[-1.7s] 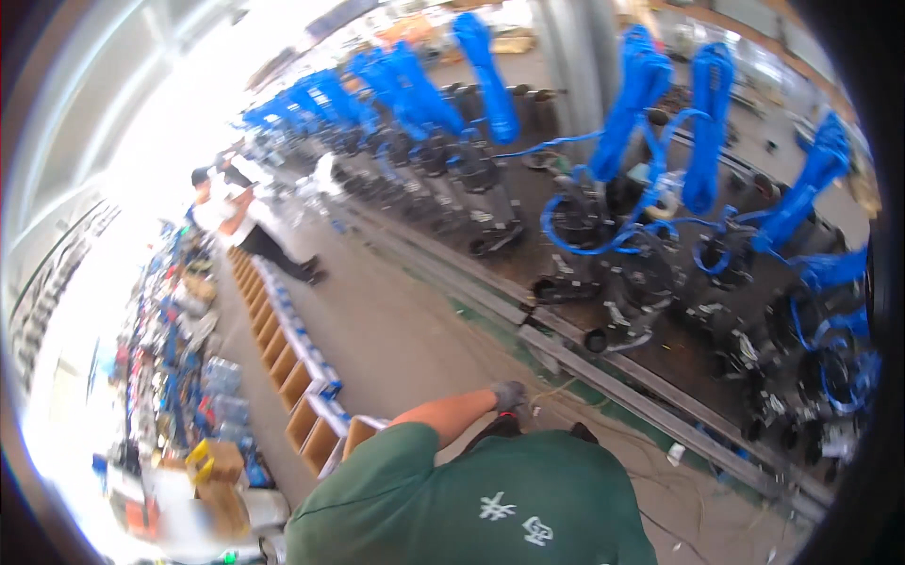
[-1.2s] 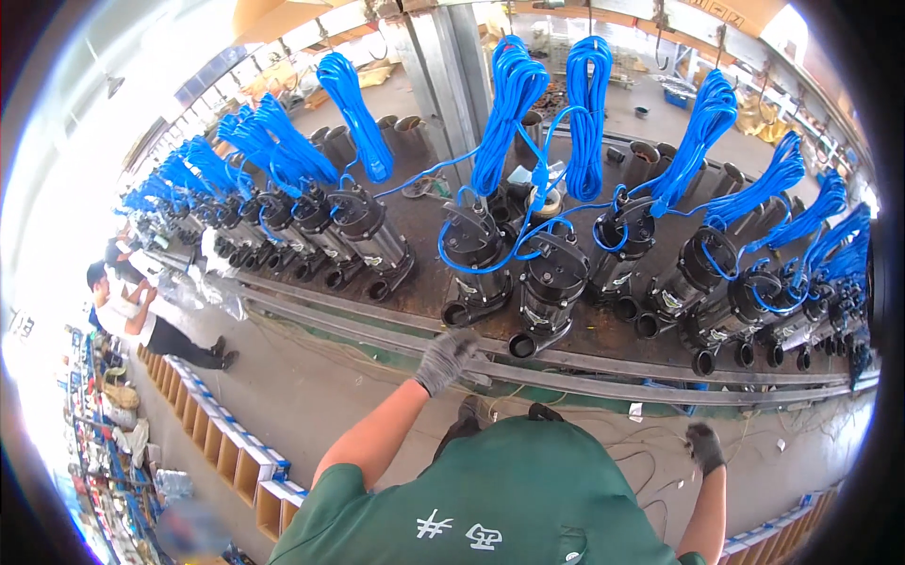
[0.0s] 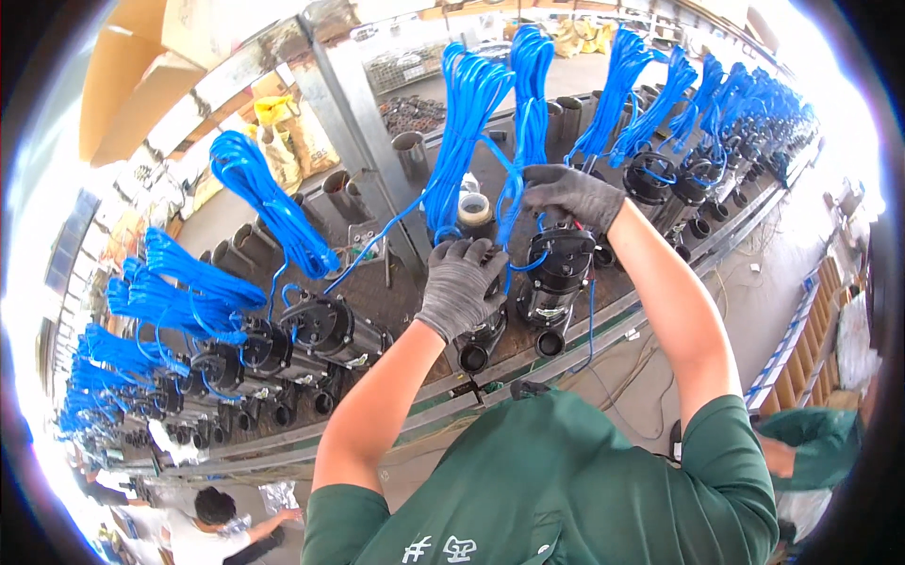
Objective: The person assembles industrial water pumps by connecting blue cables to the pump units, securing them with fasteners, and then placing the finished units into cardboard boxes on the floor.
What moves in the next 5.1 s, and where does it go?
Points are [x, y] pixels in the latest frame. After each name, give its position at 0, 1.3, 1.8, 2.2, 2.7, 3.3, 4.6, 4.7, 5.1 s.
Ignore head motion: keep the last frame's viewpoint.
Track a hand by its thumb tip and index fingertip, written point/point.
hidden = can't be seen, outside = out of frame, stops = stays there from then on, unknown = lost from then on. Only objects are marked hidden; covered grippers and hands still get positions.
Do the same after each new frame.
black and steel water pump: [478, 318] [474, 323] [475, 320] [473, 320] [477, 322] [474, 323] [481, 333] [475, 336] [478, 324]
coiled blue cable: [530, 106] [503, 117] [500, 117] [493, 116] [495, 114] [498, 120] [476, 122] [461, 125] [477, 117]
left hand: [499, 299]/[502, 257] [488, 278]/[485, 248] [486, 275]/[482, 249] [484, 275]/[479, 248] [485, 275]/[480, 249] [486, 275]/[476, 249] [475, 267]/[468, 261] [471, 271]/[460, 267] [481, 290]/[476, 285]
right hand: [527, 194]/[520, 196] [528, 198]/[539, 177] [556, 196]/[559, 184] [537, 200]/[538, 186] [532, 200]/[533, 179] [536, 213]/[545, 193] [554, 208]/[553, 193] [544, 207]/[548, 201] [563, 203]/[562, 191]

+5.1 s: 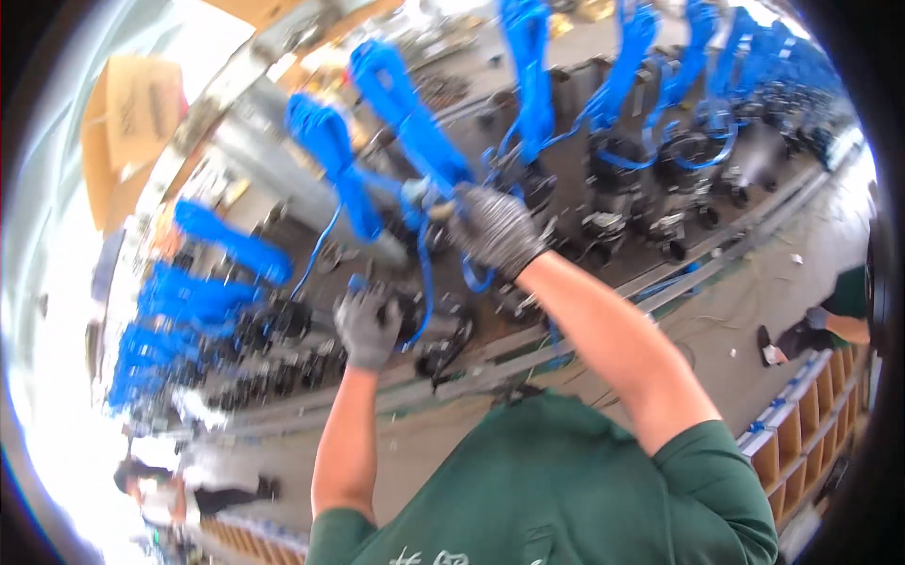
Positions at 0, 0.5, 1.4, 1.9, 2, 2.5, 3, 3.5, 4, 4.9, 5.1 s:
black and steel water pump: [421, 325] [414, 296] [395, 296] [390, 301] [386, 305] [422, 325] [374, 311] [373, 307] [379, 322] [353, 328] [353, 328]
coiled blue cable: [410, 120] [430, 147] [448, 192] [444, 184] [442, 183] [445, 178] [440, 167] [426, 132] [403, 120] [417, 121] [414, 120]
left hand: [390, 303]/[386, 298] [377, 231]/[377, 231] [343, 238]/[349, 235] [337, 251]/[345, 243] [338, 262]/[346, 256] [413, 272]/[404, 273] [308, 275]/[307, 272] [311, 278]/[309, 279] [353, 263]/[347, 261] [303, 320]/[299, 296] [366, 347]/[364, 328]
right hand: [455, 215]/[460, 200] [448, 220]/[453, 188] [451, 216]/[458, 184] [446, 217]/[453, 186] [443, 220]/[451, 187] [447, 214]/[452, 183] [450, 208]/[456, 180] [464, 196]/[467, 174] [447, 211]/[449, 192] [465, 208]/[471, 184] [463, 210]/[467, 186]

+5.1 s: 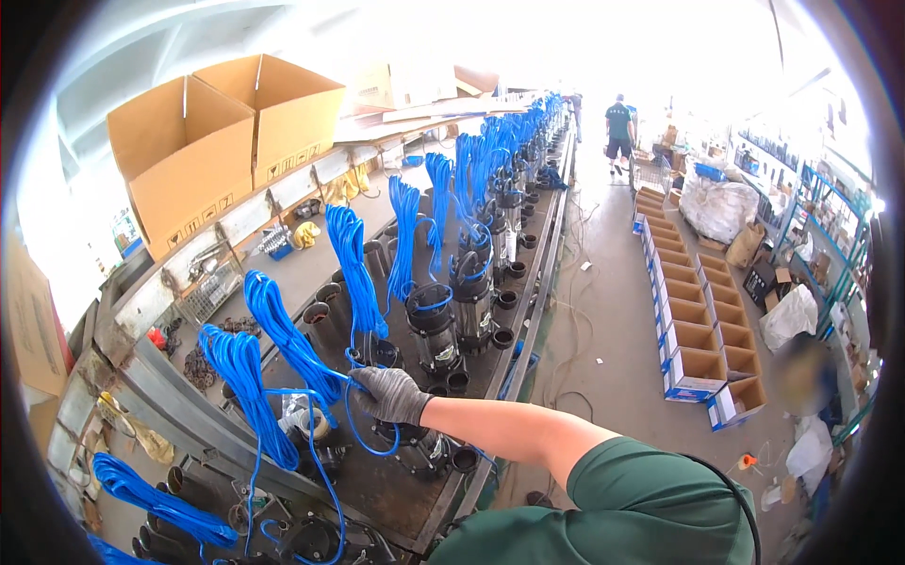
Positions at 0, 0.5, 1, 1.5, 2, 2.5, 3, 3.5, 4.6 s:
black and steel water pump: [421, 446] [421, 446] [421, 446] [421, 446] [421, 446] [438, 452] [428, 449] [398, 456] [396, 446]
coiled blue cable: [355, 268] [355, 268] [355, 268] [355, 268] [355, 268] [355, 268] [355, 268] [347, 260] [333, 273]
left hand: [355, 549]/[340, 536] [409, 550]/[400, 542] [415, 534]/[411, 530] [407, 528]/[404, 529] [393, 464]/[399, 457] [419, 438]/[394, 427] [406, 409]/[387, 404] [376, 426]/[361, 430] [361, 423]/[348, 423]
right hand: [361, 394]/[354, 374] [364, 404]/[357, 385] [364, 409]/[361, 385] [366, 393]/[363, 375] [364, 399]/[366, 394] [362, 392]/[361, 394] [390, 330]/[383, 325] [401, 294]/[397, 300] [404, 301]/[405, 296]

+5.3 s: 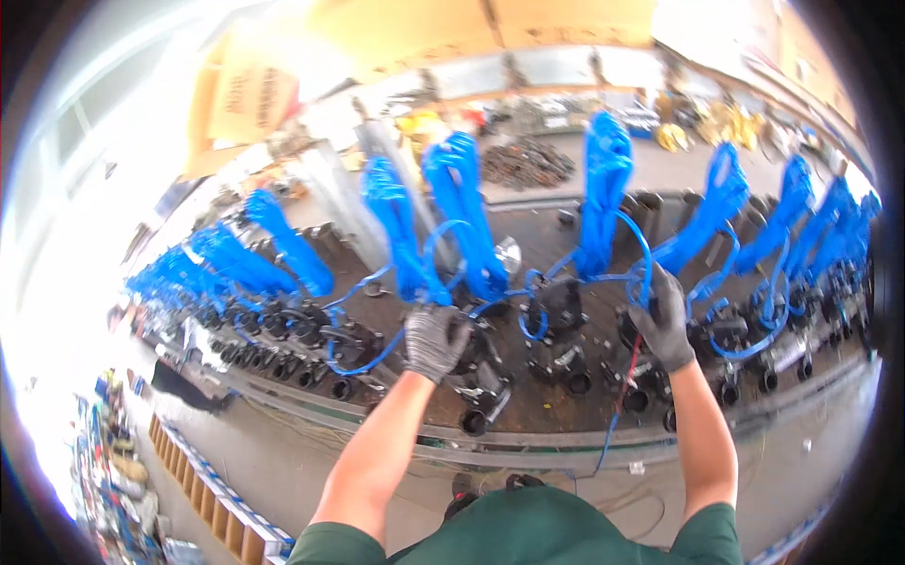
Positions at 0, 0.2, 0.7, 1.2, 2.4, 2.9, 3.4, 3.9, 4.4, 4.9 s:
black and steel water pump: [477, 370] [469, 371] [481, 376] [501, 381] [477, 366] [479, 376] [463, 379] [480, 376] [477, 368] [467, 360]
coiled blue cable: [602, 191] [596, 199] [606, 202] [631, 194] [599, 206] stops
flattened blue and white carton: hidden hidden hidden hidden [837, 130] hidden [823, 88] hidden hidden hidden
left hand: [466, 324]/[458, 315] [469, 328]/[460, 319] [490, 336]/[478, 319] [508, 331]/[501, 310] [471, 328]/[465, 324] [472, 327]/[467, 321] [455, 327]/[448, 323] [476, 330]/[471, 322] [470, 329]/[465, 324] [462, 317]/[463, 313]
right hand: [637, 307]/[651, 270] [583, 341]/[583, 329] [546, 307]/[557, 280] [590, 312]/[595, 282] unknown

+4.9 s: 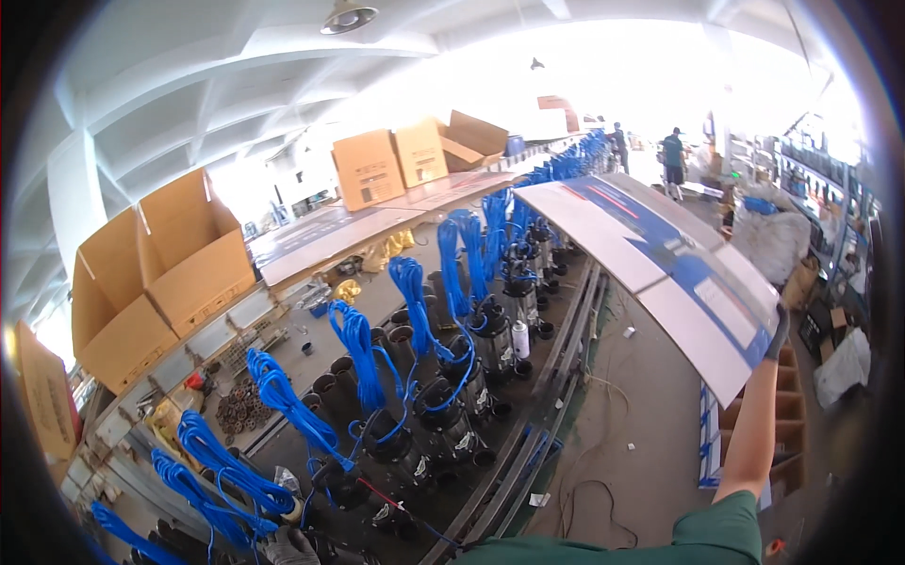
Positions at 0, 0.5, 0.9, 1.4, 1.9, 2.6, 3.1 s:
black and steel water pump: [322, 554] [336, 555] [345, 556] [330, 552] hidden hidden hidden
flattened blue and white carton: [665, 268] [697, 454] [756, 476] [704, 461] [684, 446] [707, 478] [739, 370]
left hand: [286, 527]/[286, 526] [297, 524]/[281, 520] [303, 522]/[294, 520] [270, 521]/[261, 522] [292, 514]/[286, 522] [544, 476]/[533, 472] [582, 424]/[571, 420]
right hand: [778, 301]/[764, 288] [716, 488]/[716, 480] [747, 521]/[745, 514] [706, 507]/[705, 500] [696, 487]/[694, 480] [727, 503]/[725, 500] [759, 405]/[758, 397]

